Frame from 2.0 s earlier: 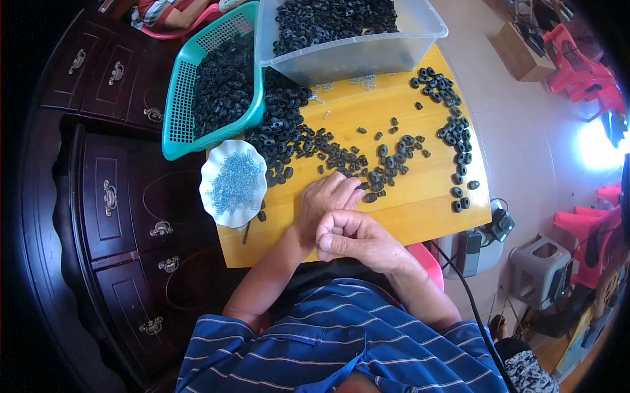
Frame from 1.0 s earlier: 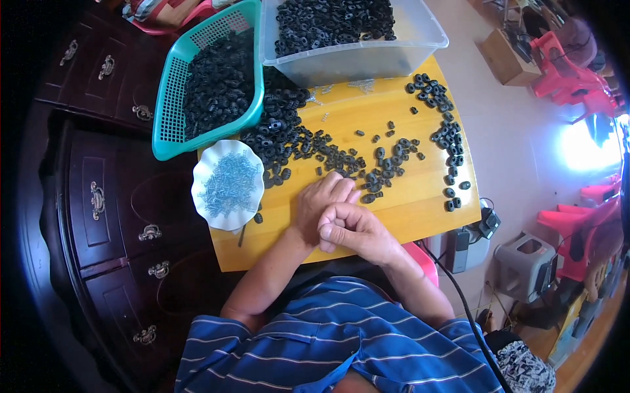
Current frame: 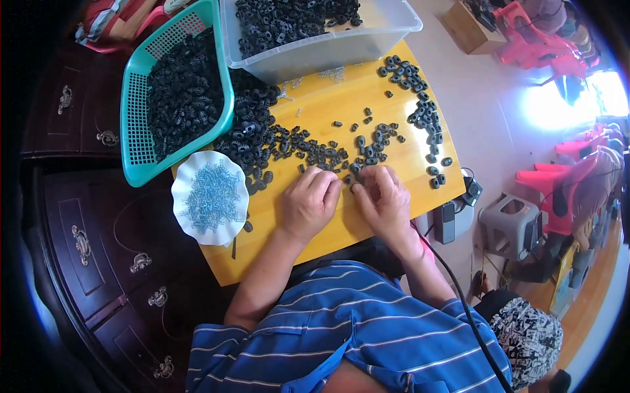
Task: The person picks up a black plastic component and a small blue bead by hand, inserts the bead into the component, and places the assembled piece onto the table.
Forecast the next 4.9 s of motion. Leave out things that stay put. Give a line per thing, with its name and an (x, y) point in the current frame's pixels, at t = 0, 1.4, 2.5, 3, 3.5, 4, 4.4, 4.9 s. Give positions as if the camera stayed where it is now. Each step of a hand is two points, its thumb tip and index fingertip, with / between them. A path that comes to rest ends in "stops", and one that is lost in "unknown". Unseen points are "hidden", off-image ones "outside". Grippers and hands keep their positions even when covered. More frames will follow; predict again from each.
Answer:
black oval plastic housing: hidden (360, 176) (364, 174) (342, 181) (340, 189) (347, 193) (354, 196) (367, 172)
tiny bluish metal spring: (299, 112) (299, 112) hidden hidden (333, 190) hidden hidden hidden
left hand: (337, 181)/(334, 181) (291, 119)/(288, 113) (323, 146)/(317, 145) (323, 185)/(317, 183) (329, 194)/(323, 192) (349, 206)/(341, 204) (327, 198)/(321, 190) (330, 191)/(325, 182)
right hand: (359, 189)/(361, 175) (360, 180)/(365, 178) (366, 178)/(368, 174) (347, 183)/(344, 176) (345, 191)/(342, 185) (350, 204)/(345, 200) (361, 193)/(352, 189) (376, 169)/(369, 166)

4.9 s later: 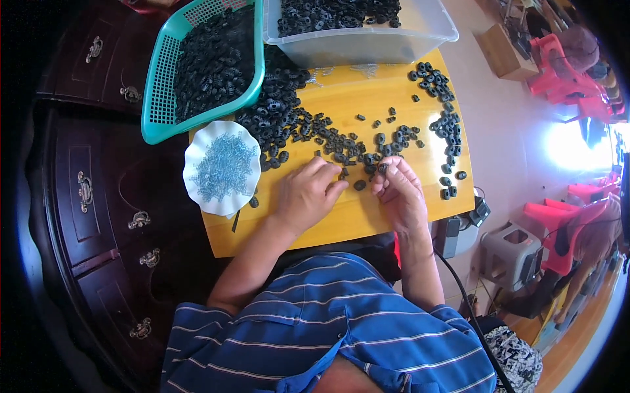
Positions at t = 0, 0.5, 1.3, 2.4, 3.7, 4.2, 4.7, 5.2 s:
black oval plastic housing: (382, 169) (369, 178) (360, 186) (356, 192) (345, 179) (339, 183) (336, 188) hidden
small black plastic insert: (342, 177) (345, 173) (340, 188) (352, 194) (342, 181) hidden hidden hidden
left hand: (341, 182)/(338, 172) (338, 178)/(340, 170) (333, 189)/(333, 183) (346, 196)/(345, 192) (347, 193)/(344, 169) (334, 188)/(340, 165) (337, 192)/(335, 175) (228, 92)/(199, 50)
right hand: (391, 168)/(385, 164) (378, 175)/(371, 174) (368, 183)/(360, 182) (364, 188)/(360, 189) (353, 180)/(348, 177) (353, 180)/(343, 180) (346, 184)/(338, 186) (339, 189)/(330, 187)

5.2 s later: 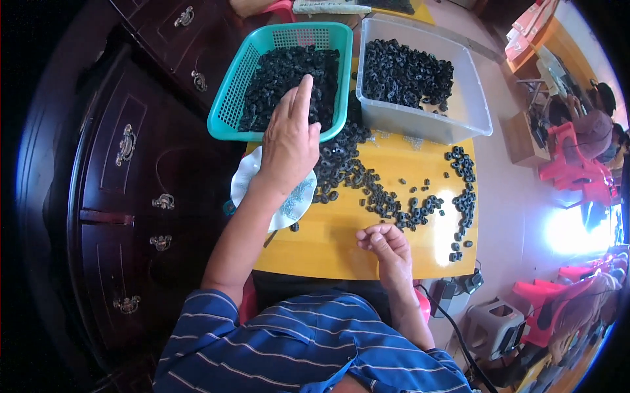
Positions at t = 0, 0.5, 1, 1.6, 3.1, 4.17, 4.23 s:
left hand: (316, 125)/(310, 79) (357, 233)/(362, 228) (353, 238)/(356, 235) (354, 236)/(358, 233) (353, 237)/(356, 234) (354, 240)/(360, 227) (356, 244)/(362, 233)
right hand: (375, 233)/(368, 230) (370, 237)/(367, 229) outside outside (433, 152)/(434, 146) (376, 232)/(381, 225) (371, 237)/(377, 230)

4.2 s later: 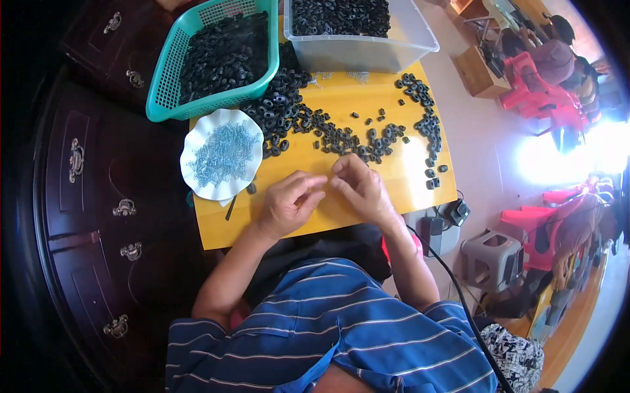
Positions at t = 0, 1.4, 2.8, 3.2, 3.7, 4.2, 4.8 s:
black oval plastic housing: hidden hidden (350, 189) (364, 178) (356, 179) (342, 204) (340, 213)
small black plastic insert: hidden hidden hidden hidden (303, 137) (313, 164) (328, 206)
left hand: (320, 192)/(323, 178) (302, 181)/(302, 178) (343, 192)/(350, 185) (321, 157)/(322, 140) (309, 140)/(306, 135) (307, 191)/(305, 188) (323, 207)/(323, 201)
right hand: (335, 181)/(340, 171) (352, 164)/(352, 160) (350, 185)/(341, 176) (362, 176)/(352, 165) (354, 175)/(346, 168) (343, 200)/(331, 193) (341, 205)/(330, 196)

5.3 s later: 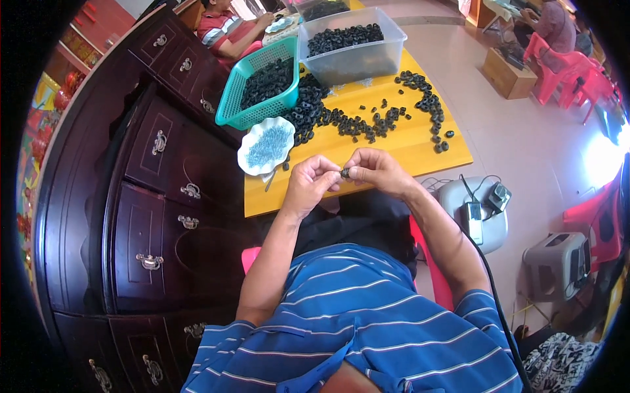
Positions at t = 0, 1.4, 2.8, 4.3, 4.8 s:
black oval plastic housing: (345, 173) (344, 160) hidden hidden hidden
left hand: (337, 172)/(337, 171) (346, 166)/(344, 150) (323, 159)/(322, 153) (337, 137)/(333, 135) (346, 144)/(342, 145)
right hand: (349, 171)/(347, 170) (350, 157)/(350, 160) (357, 149)/(354, 153) (351, 161)/(349, 164) (352, 161)/(352, 163)

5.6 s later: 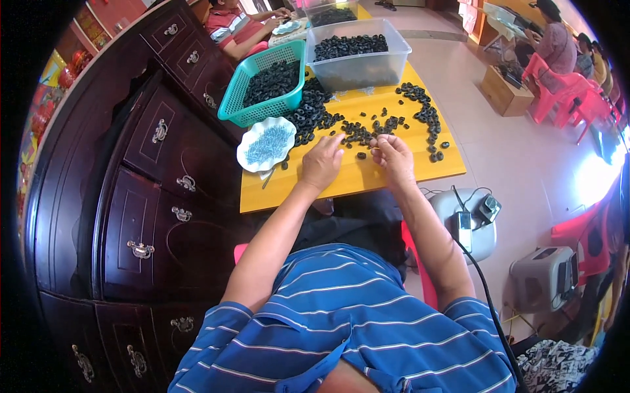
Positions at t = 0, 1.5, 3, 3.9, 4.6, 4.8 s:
black oval plastic housing: (361, 155) (358, 157) (352, 161) (344, 166) (343, 171) (345, 171)
left hand: (341, 151)/(342, 137) (330, 116)/(330, 110) (335, 162)/(337, 161) (336, 163)/(339, 162) (342, 173)/(336, 170) (344, 173)/(337, 169)
right hand: (380, 138)/(377, 137) (361, 154)/(358, 149) (354, 161)/(352, 158) (347, 164)/(344, 163) (344, 171)/(340, 170) (346, 170)/(341, 169)

